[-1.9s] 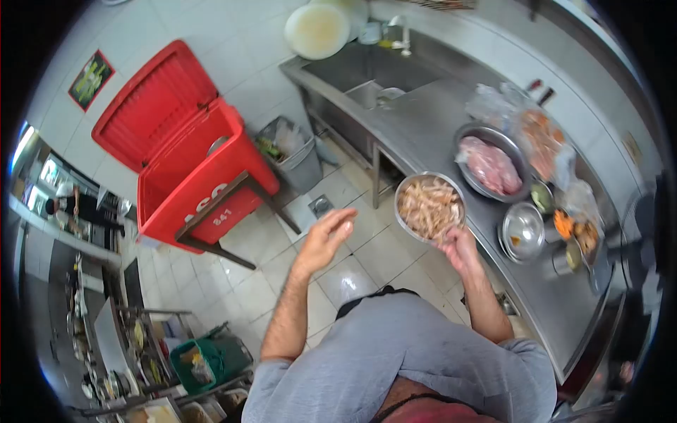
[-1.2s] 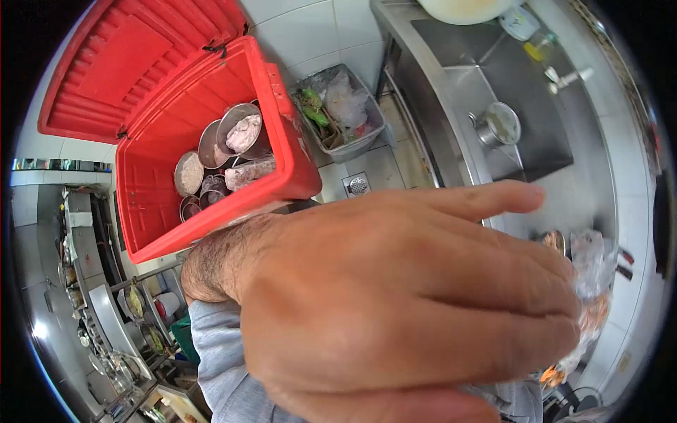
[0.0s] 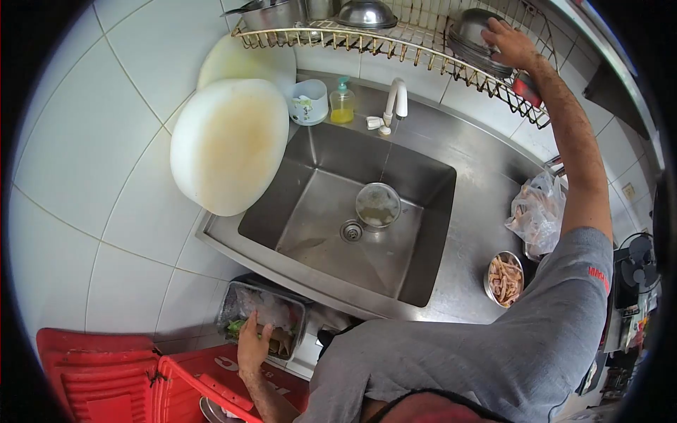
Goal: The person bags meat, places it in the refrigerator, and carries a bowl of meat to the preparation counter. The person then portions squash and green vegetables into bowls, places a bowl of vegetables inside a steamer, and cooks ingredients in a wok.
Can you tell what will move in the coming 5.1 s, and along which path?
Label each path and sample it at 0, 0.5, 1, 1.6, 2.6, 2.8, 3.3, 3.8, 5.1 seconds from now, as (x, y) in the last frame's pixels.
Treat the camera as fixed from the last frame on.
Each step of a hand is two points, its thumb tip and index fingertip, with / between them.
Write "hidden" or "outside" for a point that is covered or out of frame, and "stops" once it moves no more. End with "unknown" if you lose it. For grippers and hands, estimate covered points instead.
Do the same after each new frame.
steel bowl of meat strips: (505, 279) (505, 279) (505, 279) (505, 279) (505, 279) (504, 278) (501, 276) (562, 286) (584, 420)
steel mixing bowl: hidden hidden hidden hidden (556, 202) (545, 337) outside outside outside
stack of steel mixing bowls: (479, 30) (475, 27) (474, 16) (477, 2) (552, 204) (545, 341) outside outside outside
left hand: (270, 327)/(254, 311) (277, 327)/(261, 313) (272, 322)/(258, 308) (280, 316)/(268, 303) (391, 317)/(393, 303) (431, 314)/(431, 301) (493, 287)/(492, 279) (567, 293)/(558, 280) (590, 417)/(589, 416)
right hand: (501, 56)/(489, 38) (496, 50)/(476, 22) (496, 34)/(479, 11) (494, 1)/outside (601, 169)/(614, 165) (570, 332)/(574, 326) outside outside outside

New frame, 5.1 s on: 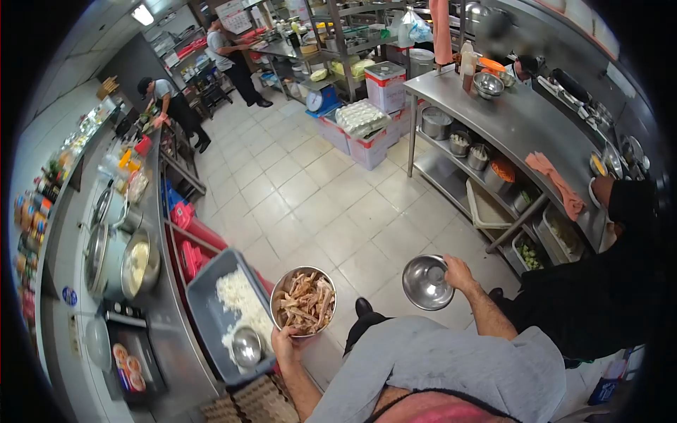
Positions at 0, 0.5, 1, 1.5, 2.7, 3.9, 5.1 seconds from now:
steel bowl of meat strips: (304, 301) (319, 145) (360, 84) (390, 61) (446, 47) (441, 37) (437, 27)
steel mixing bowl: (428, 282) (402, 161) (363, 97) (385, 70) (439, 51) (438, 39) (437, 32)
stack of steel mixing bowls: (428, 286) (401, 163) (361, 99) (384, 71) (438, 52) (437, 40) (435, 34)
left hand: (293, 331)/(290, 315) (301, 148)/(303, 142) (343, 79)/(346, 78) (376, 53)/(380, 55) (430, 57)/(430, 59) (416, 53)/(416, 55) (397, 42)/(397, 43)
right hand: (450, 271)/(447, 263) (423, 159)/(424, 154) (378, 89)/(379, 87) (399, 64)/(402, 64) (450, 49)/(451, 50) (447, 38)/(446, 38) (439, 32)/(439, 32)

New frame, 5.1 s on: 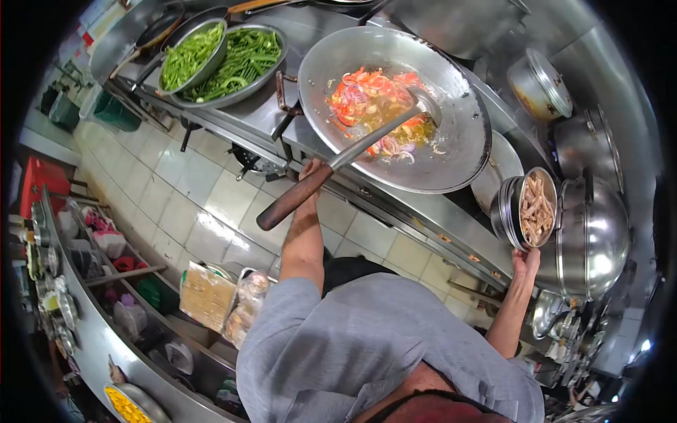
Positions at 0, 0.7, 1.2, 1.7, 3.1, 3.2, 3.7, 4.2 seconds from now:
steel bowl of meat strips: (535, 208) (544, 182) (545, 173) (547, 174) (86, 265) (88, 276) (81, 323) (98, 369)
steel mixing bowl: (516, 211) (528, 190) (531, 179) (532, 177) (125, 257) (119, 266) (85, 296) (90, 329)
stack of steel mixing bowls: (504, 213) (515, 195) (517, 188) (516, 185) (129, 258) (123, 266) (87, 295) (92, 328)
left hand: (318, 162)/(318, 163) (317, 159)/(321, 160) (319, 158)/(322, 159) (319, 160)/(322, 162) (78, 312)/(85, 312) (85, 316)/(91, 320) (84, 341)/(87, 341) (98, 372)/(100, 371)
right hand: (527, 244)/(526, 240) (542, 217)/(540, 221) (550, 208)/(550, 208) (552, 209)/(553, 209) (90, 242)/(87, 240) (85, 254)/(83, 253) (71, 294)/(70, 294) (73, 319)/(72, 315)

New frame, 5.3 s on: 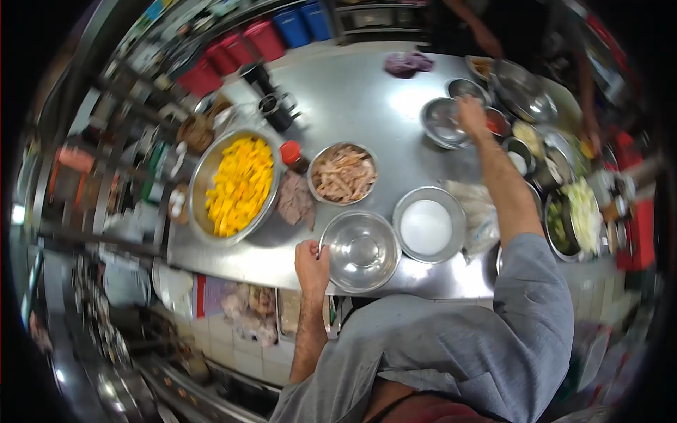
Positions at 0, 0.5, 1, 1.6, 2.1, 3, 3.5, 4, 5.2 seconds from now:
steel mixing bowl: (360, 251) (360, 249) (360, 249) (360, 249) (359, 249) (358, 250) (346, 247) stops
stack of steel mixing bowls: (360, 254) (350, 270) stops
left hand: (325, 248)/(316, 245) (318, 262)/(318, 265) (324, 294)/(322, 293) (317, 338)/(314, 338) (268, 412)/(269, 412) (239, 281)/(229, 276) (257, 225)/(234, 198) (248, 227)/(234, 203) (248, 225)/(233, 203)
right hand: (460, 111)/(459, 99) (387, 124)/(386, 110) (355, 154)/(356, 137) (318, 179)/(316, 162) (216, 280)/(211, 267) (369, 228)/(365, 211) (358, 217)/(356, 207) (364, 216)/(373, 213) (370, 224)/(373, 217)

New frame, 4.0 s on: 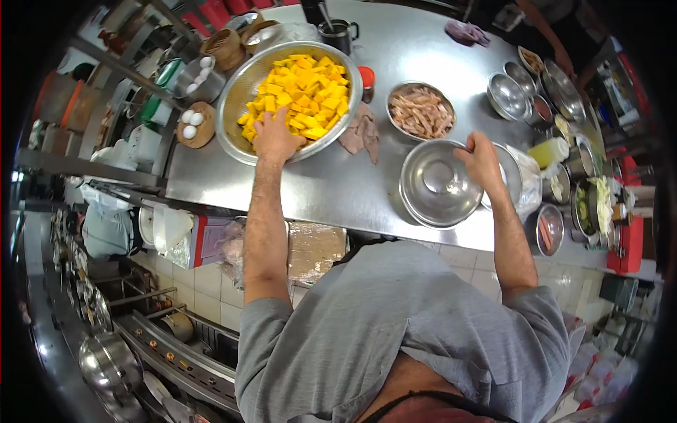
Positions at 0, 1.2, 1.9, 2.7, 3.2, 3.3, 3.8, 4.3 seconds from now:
steel mixing bowl: (442, 182) (447, 183) (439, 167) (447, 181) (449, 182) (448, 182) (459, 180) (361, 179)
left hand: (302, 142)/(287, 110) (303, 139)/(287, 110) (301, 139)/(285, 109) (415, 164)/(409, 156) (415, 165)/(408, 160) (416, 165)/(408, 161) (423, 164)/(416, 157) (292, 144)/(271, 131)
right hand: (462, 149)/(475, 148) (473, 158)/(479, 152) (471, 164)/(471, 157) (479, 166)/(485, 160) (482, 170)/(488, 164) (482, 171)/(489, 165) (493, 168)/(499, 168) (395, 156)/(395, 148)

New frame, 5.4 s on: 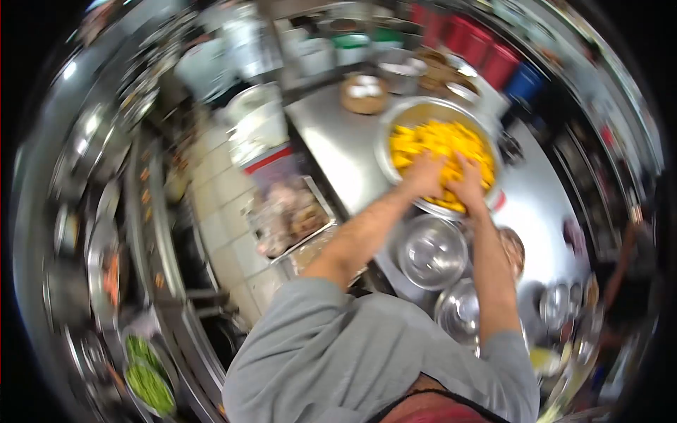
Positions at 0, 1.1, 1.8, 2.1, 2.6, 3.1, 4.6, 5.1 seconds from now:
handful of yellow squash chunks: hidden (476, 157) (448, 254) (448, 254) (448, 254) (448, 254) hidden hidden
handful of yellow squash chunks: hidden hidden hidden (446, 179) (452, 175) (464, 221) hidden hidden
yellow squash chunk: hidden hidden hidden hidden hidden hidden (478, 205) (385, 172)
left hand: (439, 194)/(444, 160) (468, 178)/(471, 150) (436, 255)/(446, 227) (434, 200)/(443, 162) (444, 185)/(451, 161) (455, 228)/(464, 202) (347, 281)/(343, 262) (260, 337)/(248, 325)
right hand: (448, 184)/(457, 153) (469, 165)/(473, 147) (466, 244)/(471, 221) (441, 201)/(453, 167) (447, 179)/(457, 161) (456, 228)/(465, 207) (472, 211)/(474, 198) (379, 186)/(382, 160)

